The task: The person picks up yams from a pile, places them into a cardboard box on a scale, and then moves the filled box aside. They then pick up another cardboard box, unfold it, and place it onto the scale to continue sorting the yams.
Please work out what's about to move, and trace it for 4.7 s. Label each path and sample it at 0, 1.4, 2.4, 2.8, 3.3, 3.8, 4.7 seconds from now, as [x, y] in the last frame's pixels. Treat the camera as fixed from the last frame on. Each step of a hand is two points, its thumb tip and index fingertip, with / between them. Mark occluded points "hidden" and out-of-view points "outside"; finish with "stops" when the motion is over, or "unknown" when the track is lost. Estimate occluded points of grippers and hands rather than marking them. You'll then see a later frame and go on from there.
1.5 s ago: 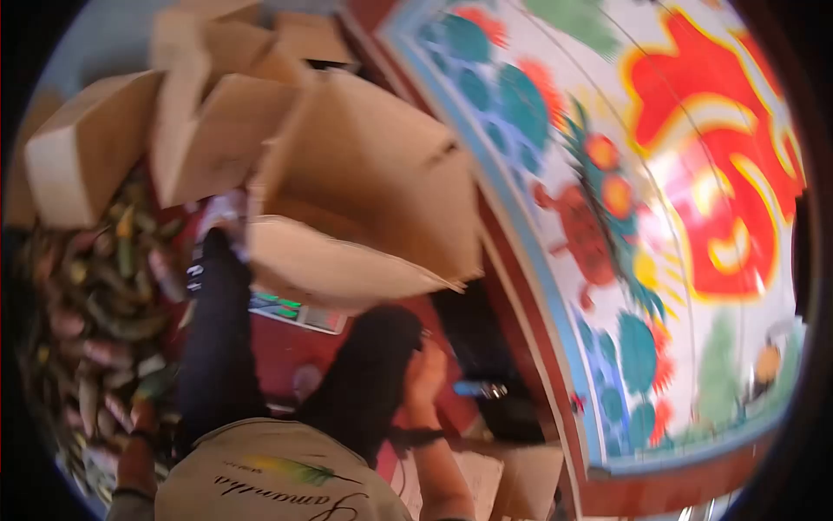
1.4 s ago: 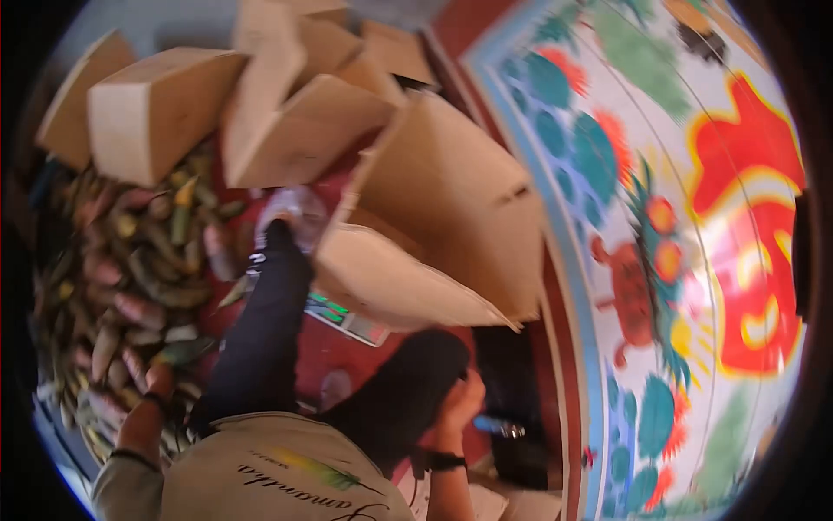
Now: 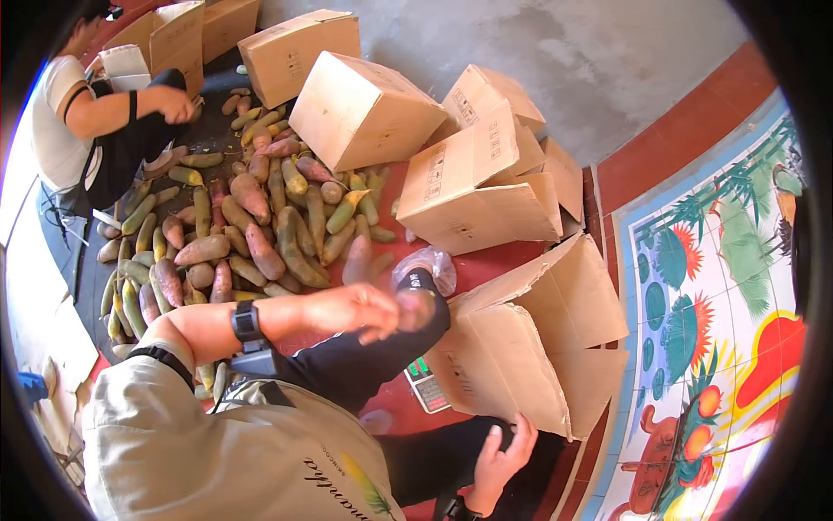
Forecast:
small dark green yam: hidden hidden [229, 295] [229, 295] [232, 304] [318, 283] [431, 412]
left hand: [393, 324]/[378, 340] [295, 319]/[290, 321] [214, 330]/[215, 321] [190, 296]/[196, 283] [186, 315]/[186, 310] [286, 292]/[291, 293] [405, 422]/[401, 424]
right hand: [495, 430]/[517, 416] [544, 430]/[560, 425] [509, 437]/[518, 432] [510, 437]/[517, 433] [510, 438]/[515, 434] [509, 439]/[515, 434] [417, 404]/[447, 378]

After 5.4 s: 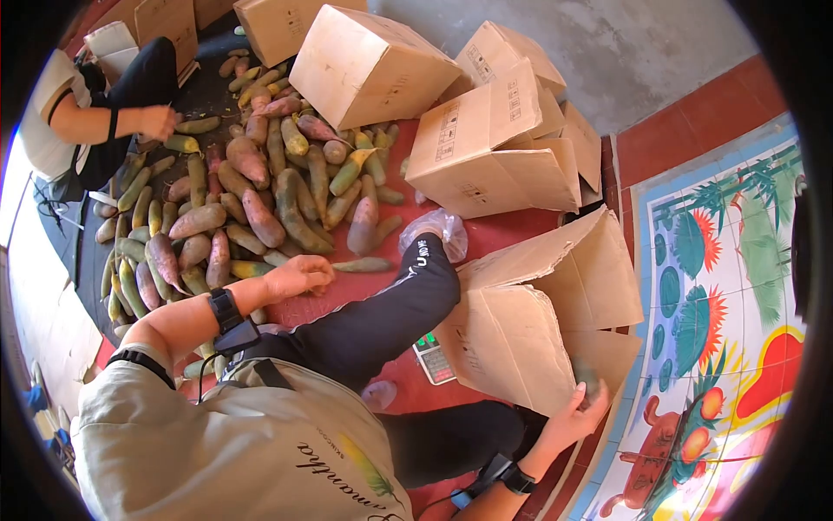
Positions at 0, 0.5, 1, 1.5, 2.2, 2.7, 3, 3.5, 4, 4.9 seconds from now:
long green yam with a yellow tip: hidden hidden hidden hidden [253, 282] [401, 349] [431, 387] [593, 373] hidden hidden
left hand: [328, 279]/[332, 281] [234, 335]/[236, 326] [206, 334]/[207, 329] [203, 331]/[206, 324] [239, 292]/[222, 273] [374, 354]/[376, 329] [410, 387]/[420, 358] [362, 266]/[360, 273] [283, 281]/[285, 280] [238, 339]/[242, 336]
right hand: [586, 387]/[599, 383] [562, 398]/[580, 391] [561, 397]/[583, 390] [559, 396]/[583, 390] [556, 404]/[582, 394] [445, 401]/[482, 372] [440, 416]/[476, 388] [591, 402]/[615, 396] [569, 394]/[582, 387] [521, 420]/[531, 415]

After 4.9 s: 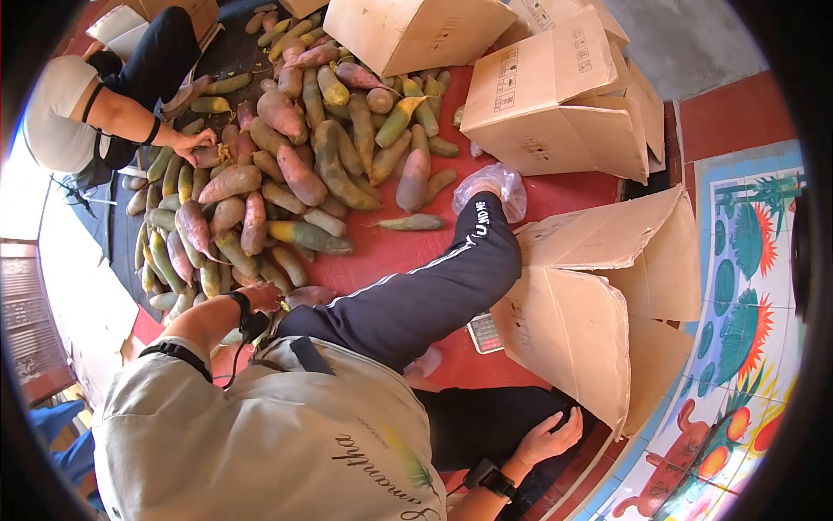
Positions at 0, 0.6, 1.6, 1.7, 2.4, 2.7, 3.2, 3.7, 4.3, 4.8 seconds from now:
plump yellow-green yam: hidden hidden hidden hidden [343, 164] [395, 163] [490, 365] [512, 367] [666, 418] [629, 384]
left hand: [276, 304]/[281, 299] [265, 324]/[272, 303] [302, 203]/[285, 196] [278, 215]/[282, 192] [306, 180]/[320, 150] [342, 175]/[364, 136] [481, 314]/[461, 321] [501, 316]/[489, 329] [502, 293]/[502, 323] [493, 286]/[494, 319]
right hand: [565, 415]/[576, 410] [562, 410]/[573, 405] [557, 413]/[574, 410] [557, 414]/[573, 411] [560, 411]/[573, 412] [558, 405]/[576, 405] [502, 408]/[535, 389] [546, 400]/[541, 405] [664, 454]/[642, 450] [640, 391]/[628, 396]

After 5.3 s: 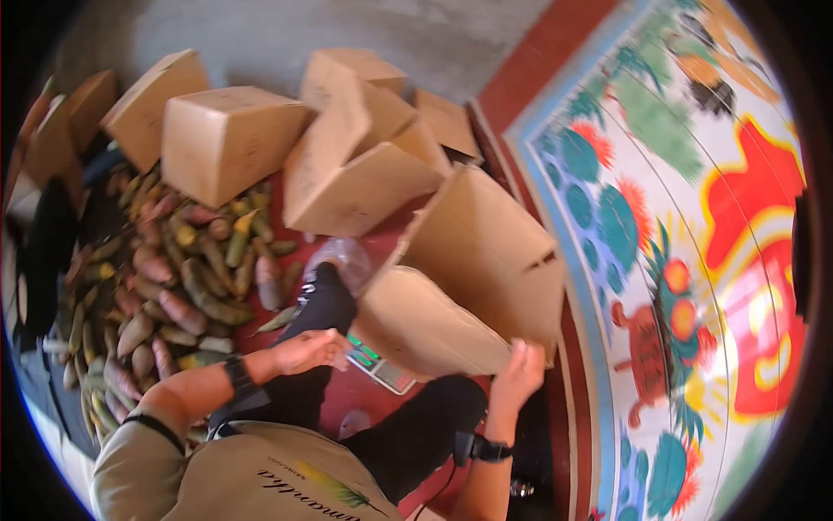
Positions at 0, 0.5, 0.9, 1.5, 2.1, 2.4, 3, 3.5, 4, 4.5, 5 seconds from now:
large pink-purple yam: [182, 311] [182, 311] [182, 311] [182, 311] [182, 311] [182, 311] [208, 339] [240, 296] [351, 393] [400, 386] [514, 323]
left hand: [330, 329]/[350, 350] [324, 335]/[344, 349] [229, 331]/[235, 335] [182, 375]/[179, 366] [174, 320]/[174, 294] [168, 319]/[169, 300] [207, 345]/[193, 353] [221, 310]/[221, 318] [316, 407]/[319, 386] [340, 390]/[355, 356] [331, 331]/[350, 328]
right hand: [519, 345]/[517, 347] [443, 388]/[445, 384] [440, 388]/[445, 384] [435, 389]/[439, 386] [434, 390]/[435, 386] [432, 389]/[434, 385] [428, 386]/[430, 382] [428, 387]/[431, 384] [376, 411]/[391, 370] [432, 414]/[461, 365] [519, 343]/[555, 325]

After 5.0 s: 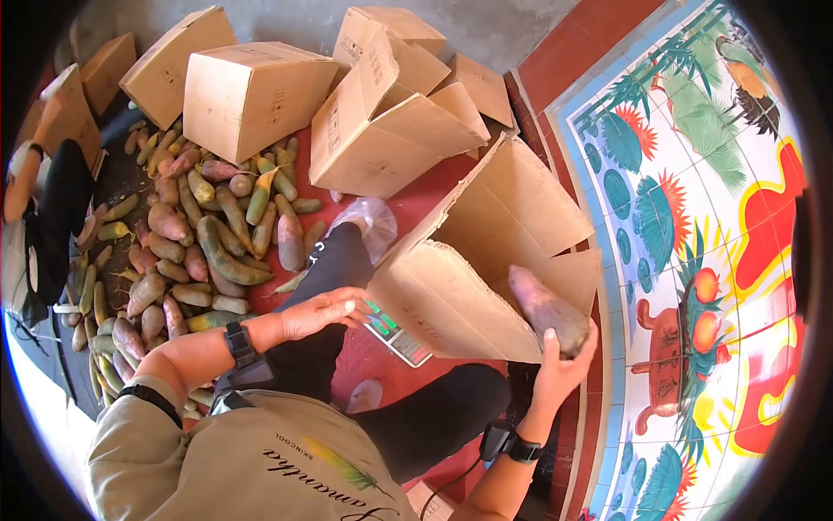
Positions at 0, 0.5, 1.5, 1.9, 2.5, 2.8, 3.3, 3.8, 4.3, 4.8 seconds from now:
large pink-purple yam: [548, 313] hidden hidden hidden [451, 246] stops
left hand: [353, 303]/[372, 299] [354, 301]/[373, 302] [352, 302]/[372, 313] [355, 303]/[374, 317] [359, 301]/[372, 317] [361, 304]/[374, 318] [358, 303]/[372, 318] [354, 305]/[372, 316] [369, 315]/[384, 326] [297, 251]/[313, 262]
right hand: [551, 336]/[590, 320] [547, 317]/[555, 309] [505, 377]/[514, 369] [448, 380]/[471, 364] [396, 399]/[416, 373] [376, 410]/[391, 382] [387, 407]/[403, 384] [438, 391]/[447, 380] [482, 382]/[489, 374] [485, 383]/[491, 375]

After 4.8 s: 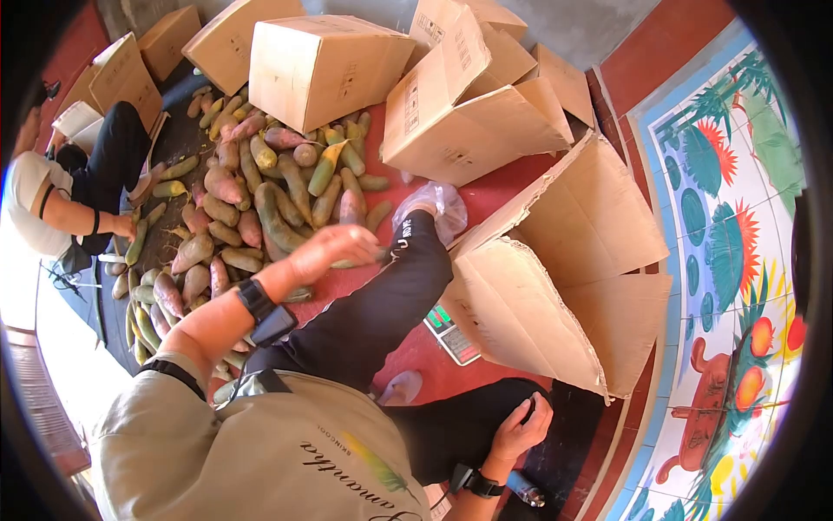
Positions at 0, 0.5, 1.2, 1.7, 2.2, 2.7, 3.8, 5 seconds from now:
short olive-brown yam: [241, 259] [241, 259] [241, 259] [262, 240] [298, 210] [358, 165] hidden hidden
left hand: [355, 231]/[372, 244] [281, 268]/[275, 266] [250, 283]/[263, 264] [246, 274]/[251, 265] [255, 259]/[256, 248] [318, 177]/[319, 147] outside outside

